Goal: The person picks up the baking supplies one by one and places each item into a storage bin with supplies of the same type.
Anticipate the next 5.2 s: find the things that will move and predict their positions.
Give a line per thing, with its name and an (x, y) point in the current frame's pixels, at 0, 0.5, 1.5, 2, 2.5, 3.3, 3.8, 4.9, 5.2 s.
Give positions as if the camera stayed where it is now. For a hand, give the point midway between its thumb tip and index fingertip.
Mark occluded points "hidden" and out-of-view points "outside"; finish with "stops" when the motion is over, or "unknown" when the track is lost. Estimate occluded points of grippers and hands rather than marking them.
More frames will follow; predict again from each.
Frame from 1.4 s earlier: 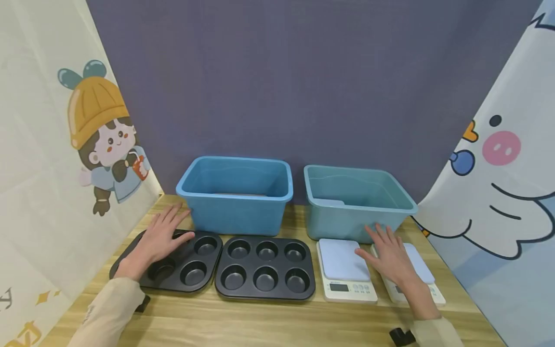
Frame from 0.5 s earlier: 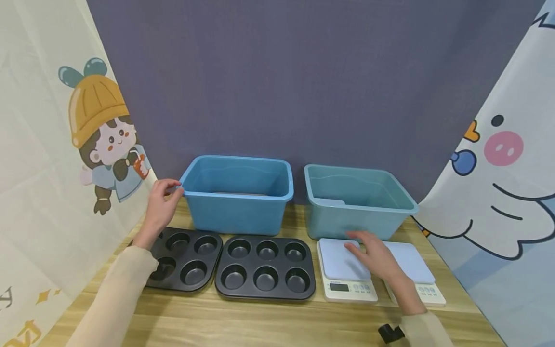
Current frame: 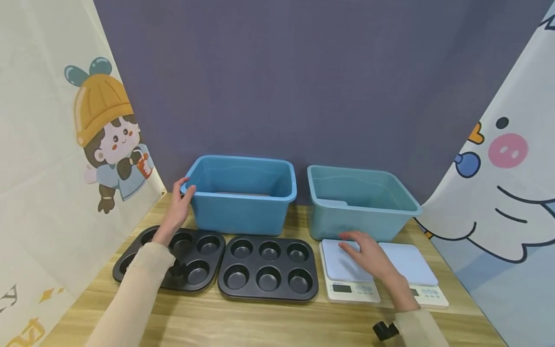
black six-cup muffin tin: (269, 267) (269, 267) (269, 267) (269, 267) (269, 267) (268, 267) (268, 267) (270, 261) (270, 250)
right hand: (343, 242) (333, 240) (313, 239) (305, 241) (302, 243) (299, 245) (300, 242) (299, 230) (305, 219)

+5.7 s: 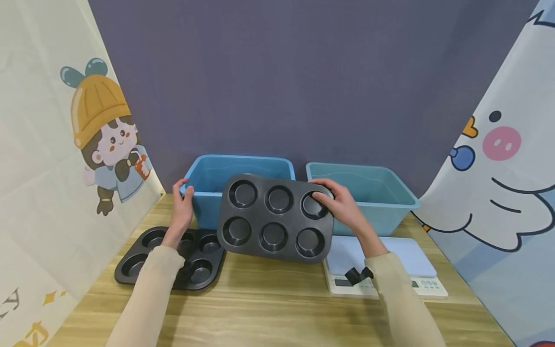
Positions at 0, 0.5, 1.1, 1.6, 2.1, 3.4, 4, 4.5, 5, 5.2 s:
black six-cup muffin tin: (277, 218) (269, 196) (262, 171) (257, 155) (251, 149) (235, 185) (240, 187) stops
right hand: (314, 189) (308, 166) (300, 142) (292, 124) (281, 120) (252, 160) (264, 172) (260, 175) (258, 172) (257, 169)

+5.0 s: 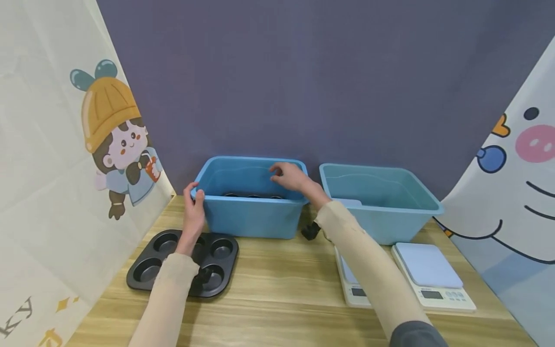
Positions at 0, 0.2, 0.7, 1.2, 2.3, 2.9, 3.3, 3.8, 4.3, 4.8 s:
black six-cup muffin tin: (184, 263) (184, 263) (184, 263) (184, 263) (184, 263) (184, 263) (184, 263) (181, 261) (191, 261) (208, 262)
right hand: (271, 174) (271, 172) (274, 174) (272, 181) (255, 231) (238, 238) (234, 243) (227, 248) (234, 254) (250, 256)

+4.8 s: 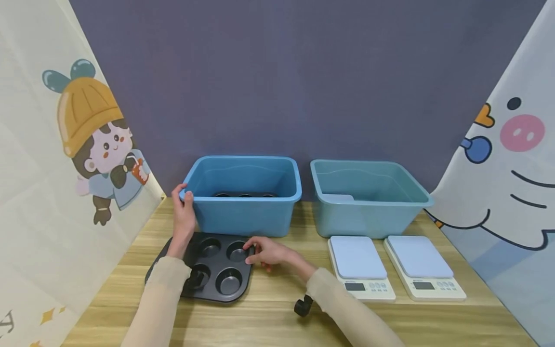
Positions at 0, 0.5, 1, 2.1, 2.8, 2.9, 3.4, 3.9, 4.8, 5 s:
black six-cup muffin tin: (202, 266) (219, 267) (233, 268) (265, 255) (275, 248) (276, 246) (276, 222) (273, 202) (262, 170) (257, 165)
right hand: (246, 258) (261, 256) (277, 250) (301, 227) (308, 212) (309, 210) (318, 189) (317, 167) (307, 133) (301, 128)

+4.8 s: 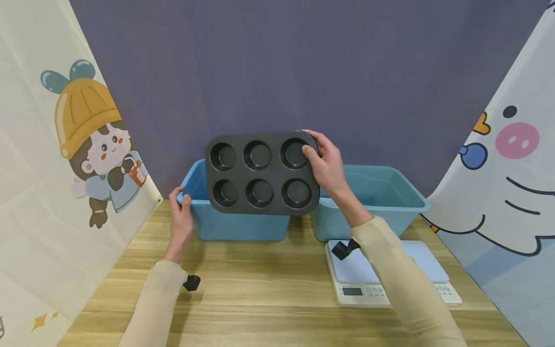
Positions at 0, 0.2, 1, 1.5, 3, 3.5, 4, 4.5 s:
black six-cup muffin tin: (260, 173) (256, 169) (243, 154) (239, 164) (244, 190) (244, 194) stops
right hand: (305, 137) (300, 132) (277, 118) (266, 130) (271, 166) (267, 179) (267, 178) (277, 173)

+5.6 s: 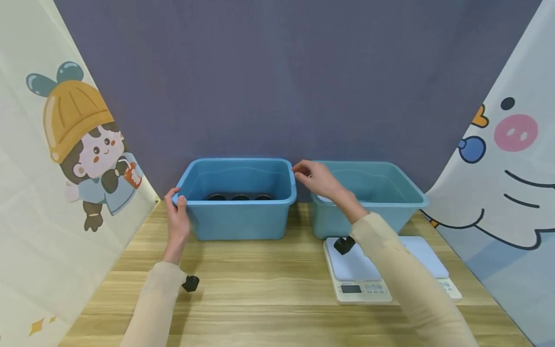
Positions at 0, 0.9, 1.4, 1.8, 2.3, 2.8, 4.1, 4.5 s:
right hand: (295, 173) (322, 179) (345, 183) (367, 183) (393, 184) (412, 186) (419, 189) (419, 190)

